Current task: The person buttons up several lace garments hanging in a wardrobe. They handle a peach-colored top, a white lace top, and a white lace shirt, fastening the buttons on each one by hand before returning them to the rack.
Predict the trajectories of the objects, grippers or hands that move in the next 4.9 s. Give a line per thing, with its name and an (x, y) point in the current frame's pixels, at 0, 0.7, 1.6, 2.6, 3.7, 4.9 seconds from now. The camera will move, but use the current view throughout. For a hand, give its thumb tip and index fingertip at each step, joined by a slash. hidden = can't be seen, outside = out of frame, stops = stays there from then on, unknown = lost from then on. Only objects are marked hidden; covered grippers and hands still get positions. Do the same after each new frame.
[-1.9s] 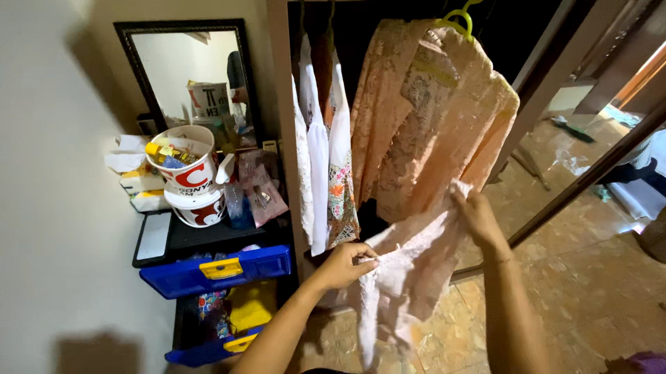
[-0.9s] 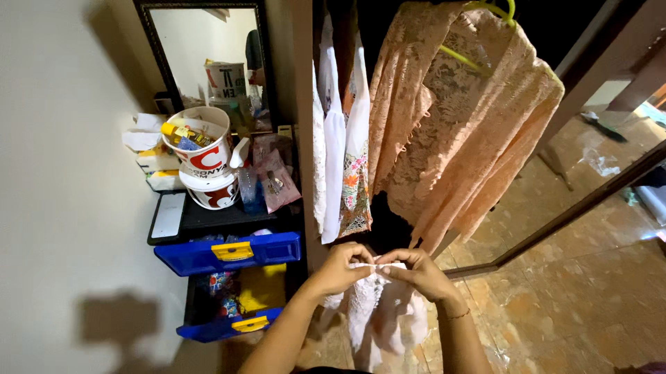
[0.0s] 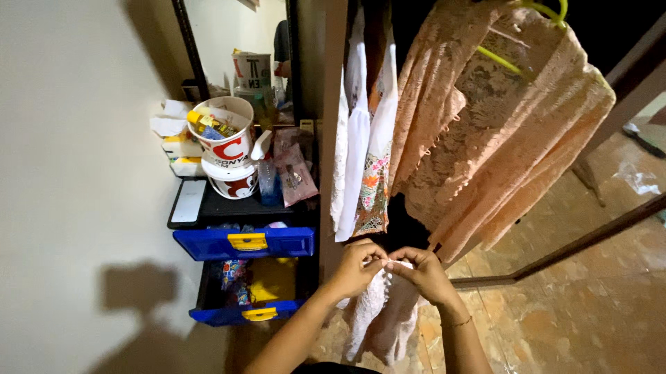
pale pink lace top: (381, 309) (376, 302) (386, 313) (400, 308) (396, 312) (403, 329)
left hand: (386, 261)/(384, 260) (385, 280)/(384, 274) (392, 279)/(392, 277) (399, 274)/(406, 269) (402, 274)/(404, 274) (418, 300)/(418, 299)
right hand: (388, 266)/(386, 262) (397, 262)/(390, 259) (403, 286)/(400, 283) (417, 285)/(414, 277) (410, 278)/(408, 278) (424, 299)/(421, 300)

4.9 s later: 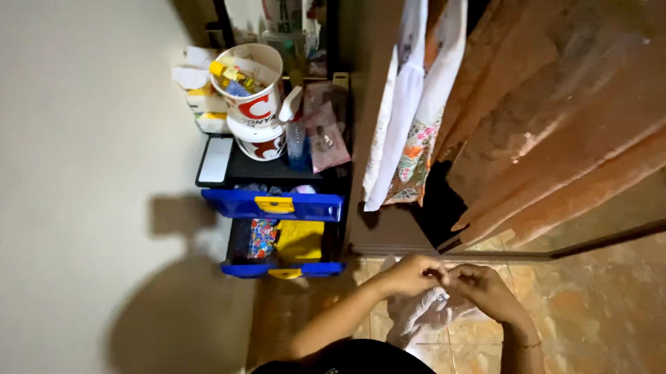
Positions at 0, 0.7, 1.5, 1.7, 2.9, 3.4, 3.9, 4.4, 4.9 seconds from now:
pale pink lace top: (425, 310) (431, 313) (449, 324) (448, 321) (467, 344) (481, 334) (455, 334) (417, 320) (401, 310)
left hand: (444, 284)/(445, 282) (449, 277)/(447, 274) (465, 303)/(468, 293) (463, 293)/(465, 289) (489, 302)/(485, 299) (495, 324)/(492, 310) (464, 302)/(466, 298) (431, 293)/(431, 290) (422, 281)/(423, 277)
right hand: (451, 282)/(446, 283) (455, 283)/(451, 286) (472, 292)/(473, 287) (490, 281)/(478, 281) (496, 310)/(494, 313) (523, 295)/(516, 295) (492, 307)/(478, 300) (446, 304)/(442, 301) (430, 285)/(427, 282)

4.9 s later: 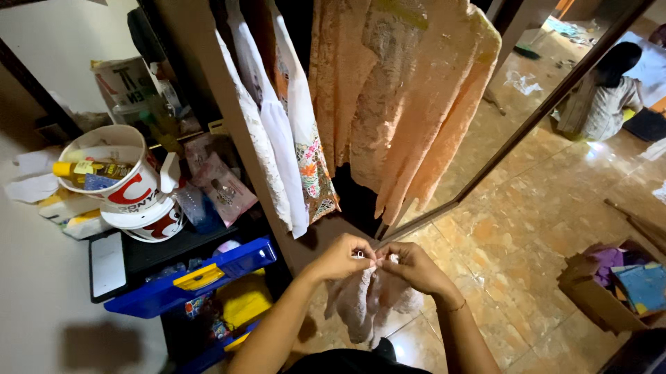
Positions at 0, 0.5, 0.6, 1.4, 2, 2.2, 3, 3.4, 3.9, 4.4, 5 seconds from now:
pale pink lace top: (368, 299) (349, 308) (348, 309) (333, 317) (332, 318) (329, 322) (341, 317) (339, 324) (337, 330) (341, 324) (344, 317)
left hand: (373, 264)/(373, 260) (350, 279)/(353, 272) (347, 282)/(351, 275) (344, 282)/(343, 281) (336, 281)/(346, 273) (336, 279)/(345, 274) (345, 287)/(343, 279) (341, 288)/(342, 285) (339, 295)/(340, 292) (345, 286)/(344, 279) (342, 286)/(343, 285)
right hand: (380, 264)/(377, 263) (368, 278)/(376, 274) (365, 276)/(372, 275) (351, 286)/(350, 285) (342, 280)/(350, 275) (343, 277)/(352, 277) (358, 283)/(353, 271) (368, 283)/(355, 281) (345, 302)/(352, 300) (352, 282)/(353, 271) (366, 280)/(361, 281)

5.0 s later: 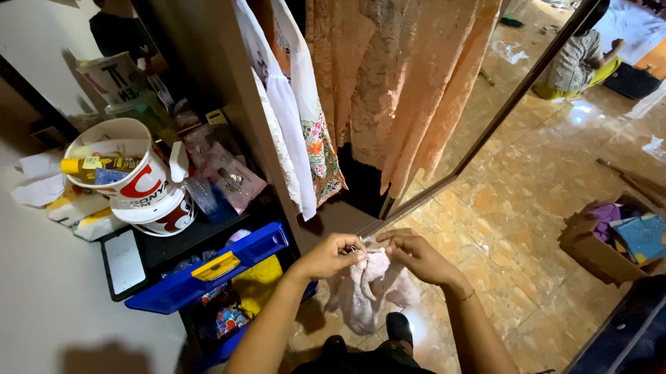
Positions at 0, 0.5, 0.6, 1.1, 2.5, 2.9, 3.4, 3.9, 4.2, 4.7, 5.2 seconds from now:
pale pink lace top: (369, 287) (361, 296) (360, 296) (366, 294) (365, 298) (374, 297) (365, 306) (364, 303) (369, 298) (374, 292) (379, 286)
left hand: (364, 258)/(365, 257) (364, 257)/(366, 255) (365, 259)/(365, 256) (364, 258)/(363, 252) (369, 259)/(368, 256) (369, 271)/(368, 266) (367, 272)/(366, 270) (367, 265)/(365, 260) (370, 266)/(365, 262) (368, 256)/(369, 253) (375, 257)/(376, 256)
right hand: (389, 249)/(383, 251) (374, 263)/(374, 265) (374, 263)/(374, 265) (371, 262)/(370, 260) (375, 257)/(380, 257) (386, 258)/(387, 258) (374, 276)/(373, 278) (373, 264)/(373, 270) (378, 256)/(374, 262) (389, 252)/(383, 253) (397, 250)/(384, 246)

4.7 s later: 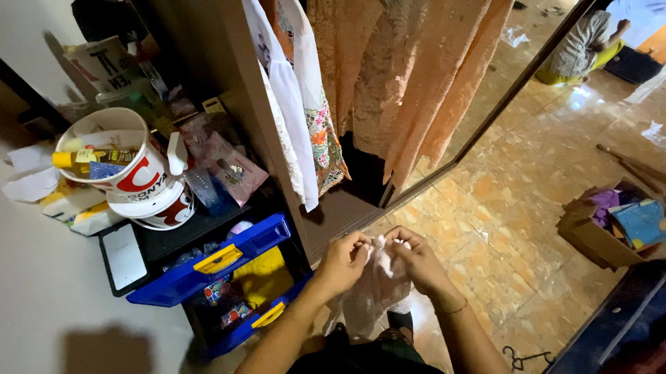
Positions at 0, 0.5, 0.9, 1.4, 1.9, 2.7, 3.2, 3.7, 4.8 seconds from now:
pale pink lace top: (375, 285) (379, 279) (383, 269) (402, 258) (421, 229) (495, 207) (475, 207) (462, 217) (448, 169)
left hand: (369, 249)/(370, 245) (376, 250)/(377, 248) (383, 240)/(382, 236) (396, 223)/(394, 220) (387, 236)/(387, 237) (407, 202)/(403, 197) (422, 179)/(426, 173) (476, 200)/(482, 176) (370, 138)/(374, 120)
right hand: (390, 245)/(384, 245) (398, 242)/(385, 238) (393, 238)/(389, 238) (405, 221)/(407, 223) (468, 158)/(458, 173) outside/(638, 135) (582, 175)/(566, 159) (496, 182)/(502, 173) (523, 103)/(515, 100)

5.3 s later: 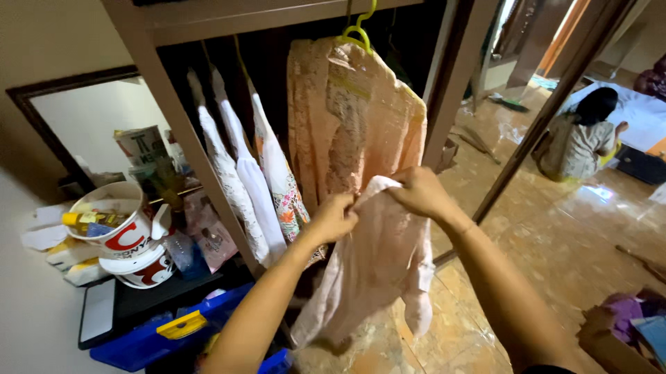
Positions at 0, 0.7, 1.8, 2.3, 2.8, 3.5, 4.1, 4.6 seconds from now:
pale pink lace top: (373, 260) (330, 245) (318, 235) (325, 249) (317, 239) (324, 246) (324, 261) (312, 286)
peach lace top: (354, 130) (364, 128) (464, 244) (455, 276) (434, 290) (435, 283) (418, 289) (400, 310)
yellow-green plastic hanger: (355, 36) (362, 24) (474, 145) (467, 187) (422, 214) (424, 203) (405, 230) (406, 230)
left hand: (355, 214)/(353, 210) (324, 198)/(336, 172) (299, 212)/(313, 177) (307, 211)/(329, 186) (310, 197)/(313, 181) (334, 197)/(321, 147) (375, 193)/(371, 167) (392, 235)/(387, 237)
right hand: (389, 187)/(392, 186) (376, 44)/(384, 34) (480, 159)/(488, 154) (476, 203)/(483, 203) (434, 227)/(433, 224) (439, 214)/(437, 214) (414, 226)/(407, 224) (422, 222)/(406, 207)

